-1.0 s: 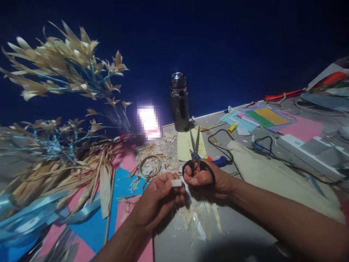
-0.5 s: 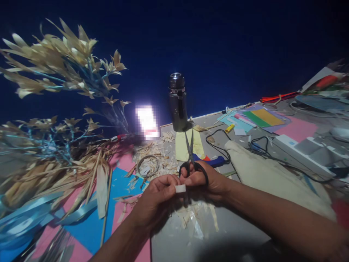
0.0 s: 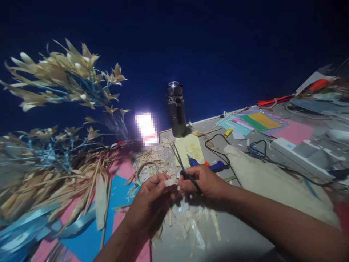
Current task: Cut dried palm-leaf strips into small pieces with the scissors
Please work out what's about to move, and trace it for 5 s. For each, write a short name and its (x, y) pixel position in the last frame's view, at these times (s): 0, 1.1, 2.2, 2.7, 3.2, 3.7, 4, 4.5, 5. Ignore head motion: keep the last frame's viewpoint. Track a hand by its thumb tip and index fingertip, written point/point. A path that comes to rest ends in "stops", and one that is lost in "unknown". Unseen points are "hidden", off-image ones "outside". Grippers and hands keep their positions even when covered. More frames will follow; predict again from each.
black-handled scissors: (184, 172) (182, 180) (176, 198) (178, 198) (177, 198) (192, 168) (190, 171) (188, 173) (175, 190)
small pale palm-leaf strip: (171, 182) (162, 182) (160, 186) (159, 186) (157, 186) (176, 190) (179, 197) (181, 201) (164, 178)
left hand: (168, 183)/(169, 186) (160, 182)/(159, 182) (159, 182)/(155, 186) (159, 182)/(155, 185) (158, 182)/(151, 188) (173, 188)/(168, 188) (178, 194)/(175, 197) (183, 206)/(177, 207) (169, 181)/(165, 187)
right hand: (178, 189)/(180, 189) (175, 200)/(176, 192) (175, 224)/(188, 222) (177, 223)/(188, 225) (176, 220)/(192, 221) (176, 193)/(181, 181) (179, 202)/(182, 189) (183, 202)/(182, 191) (172, 208)/(176, 219)

